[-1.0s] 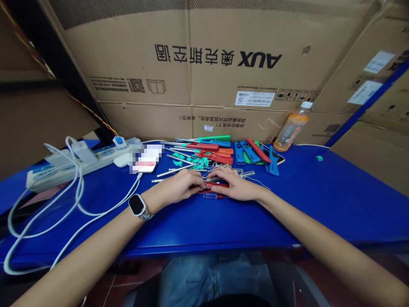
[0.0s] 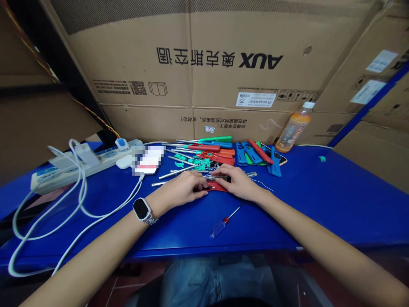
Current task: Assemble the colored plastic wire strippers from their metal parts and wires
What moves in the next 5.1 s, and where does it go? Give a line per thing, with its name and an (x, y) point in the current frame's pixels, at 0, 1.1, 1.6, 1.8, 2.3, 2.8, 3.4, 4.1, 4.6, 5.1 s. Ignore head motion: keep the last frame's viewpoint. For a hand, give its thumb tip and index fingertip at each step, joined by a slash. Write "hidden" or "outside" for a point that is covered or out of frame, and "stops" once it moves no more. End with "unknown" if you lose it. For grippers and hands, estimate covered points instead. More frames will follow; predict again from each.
left hand: (207, 193)/(206, 192) (208, 192)/(207, 191) (209, 181)/(207, 184) (211, 183)/(208, 186) (211, 191)/(209, 184) (203, 183)/(204, 181) (200, 182)/(202, 185) stops
right hand: (216, 179)/(210, 175) (218, 185)/(215, 183) (218, 183)/(214, 181) (219, 184)/(215, 183) (222, 184)/(218, 184) (221, 184)/(218, 184) (210, 181)/(209, 184) stops

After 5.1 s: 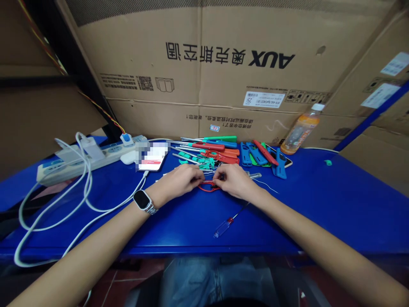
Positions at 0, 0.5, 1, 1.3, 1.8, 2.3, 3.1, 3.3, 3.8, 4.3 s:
left hand: (202, 180)/(203, 184) (194, 186)/(205, 181) (194, 185)/(196, 188) (196, 185)/(199, 187) (198, 185)/(197, 188) (197, 187)/(195, 189) (193, 185)/(196, 189) (193, 187)/(194, 188) (198, 187)/(197, 191) (205, 182)/(207, 184)

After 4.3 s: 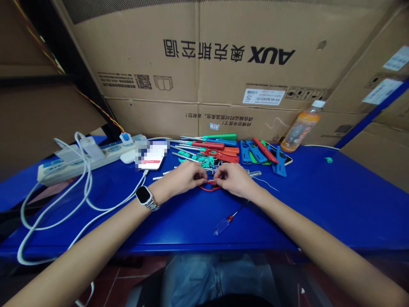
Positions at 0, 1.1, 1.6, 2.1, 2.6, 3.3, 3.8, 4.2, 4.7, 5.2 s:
green plastic trigger: hidden hidden hidden hidden (216, 161) (210, 164) (211, 179) stops
left hand: (205, 180)/(206, 183) (201, 183)/(205, 185) (199, 182)/(204, 185) (201, 181)/(204, 186) (204, 186)/(204, 186) (205, 164)/(215, 156) (208, 176)/(211, 177) (205, 181)/(208, 183) (208, 181)/(208, 183) (206, 182)/(208, 179)
right hand: (217, 180)/(215, 182) (218, 181)/(214, 183) (218, 181)/(214, 183) (218, 181)/(214, 183) (215, 165)/(217, 167) (211, 165)/(213, 168) (209, 177)/(212, 182) (219, 181)/(220, 183) (218, 181)/(219, 183) (210, 184)/(213, 183)

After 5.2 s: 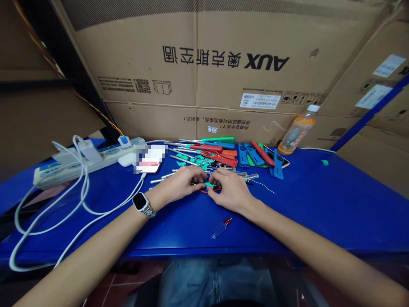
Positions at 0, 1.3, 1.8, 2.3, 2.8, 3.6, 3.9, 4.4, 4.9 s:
left hand: (205, 185)/(206, 182) (201, 190)/(203, 193) (201, 189)/(203, 193) (202, 184)/(206, 185) (201, 185)/(203, 189) (196, 188)/(196, 192) (195, 186)/(197, 189) (203, 194)/(206, 188) (203, 169)/(207, 171)
right hand: (209, 187)/(211, 185) (209, 184)/(206, 183) (208, 186)/(208, 185) (207, 188)/(207, 182) (208, 187)/(209, 186) (208, 187)/(209, 187) (206, 188)/(208, 188) (212, 179)/(208, 177) (225, 158)/(223, 153)

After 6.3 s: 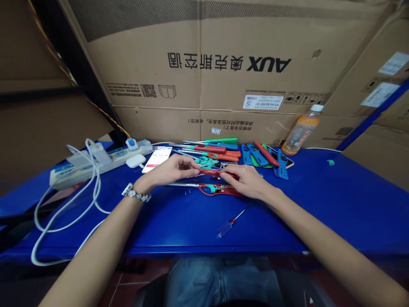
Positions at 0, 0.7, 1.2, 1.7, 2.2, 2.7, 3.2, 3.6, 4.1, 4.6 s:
red tool body with long metal tube: (217, 189) (216, 189) (216, 190) (213, 182) (213, 174) (175, 177) (185, 168) (191, 173) (193, 175) (198, 178)
green plastic trigger: (212, 188) (211, 189) (211, 189) (210, 182) (209, 174) hidden hidden hidden hidden hidden
red plastic cover shell: (212, 172) (220, 187) (220, 187) (217, 181) (216, 183) (169, 185) (184, 168) (190, 173) (192, 176) (197, 179)
green plastic collar: hidden hidden hidden hidden hidden hidden hidden (232, 151) (226, 157) (211, 173)
left hand: (201, 174)/(201, 173) (198, 186)/(198, 186) (197, 188)/(197, 187) (200, 178)/(199, 176) (206, 156)/(202, 165) (191, 152)/(190, 161) (197, 165)/(191, 172) (201, 173)/(193, 181) (202, 175)/(191, 184) (207, 176)/(200, 184)
right hand: (221, 174)/(219, 177) (220, 194)/(218, 187) (218, 195)/(221, 189) (217, 188)/(219, 186) (210, 175)/(212, 182) (201, 159)/(199, 160) (207, 152)/(205, 152) (232, 147)/(233, 149) (226, 153)/(226, 154) (210, 168)/(217, 171)

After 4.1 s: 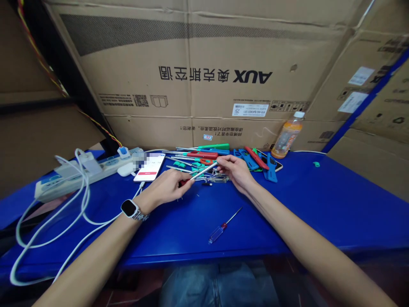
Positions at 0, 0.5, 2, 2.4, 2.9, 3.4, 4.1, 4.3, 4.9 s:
small screwdriver with clear purple handle: (224, 226) (224, 226) (224, 226) (224, 226) (224, 226) (224, 226) (224, 226) (217, 223) (203, 166)
red tool body with long metal tube: (185, 182) (190, 184) (189, 173) (199, 170) (216, 167) (197, 181) (198, 197) (198, 197) (186, 198)
green plastic trigger: hidden hidden hidden (195, 173) (212, 168) (204, 180) (191, 197) (191, 196) (178, 198)
red plastic cover shell: (184, 182) (189, 185) (188, 173) (203, 175) (219, 172) (201, 182) (204, 196) (203, 195) (191, 197)
green plastic collar: (216, 163) (202, 179) (197, 169) (188, 155) (206, 150) (184, 178) hidden hidden hidden
left hand: (193, 182)/(183, 190) (199, 182)/(192, 190) (204, 174)/(200, 173) (190, 159)/(195, 164) (204, 189)/(198, 181) (180, 177)/(176, 178) (196, 202)/(196, 193) (201, 202)/(203, 194) (188, 190)/(188, 185)
right hand: (216, 159)/(217, 160) (201, 174)/(208, 177) (200, 165)/(204, 168) (193, 185)/(196, 183) (205, 173)/(211, 173) (206, 184)/(205, 184) (230, 215)/(220, 209) (219, 231)/(218, 224) (195, 162)/(203, 160)

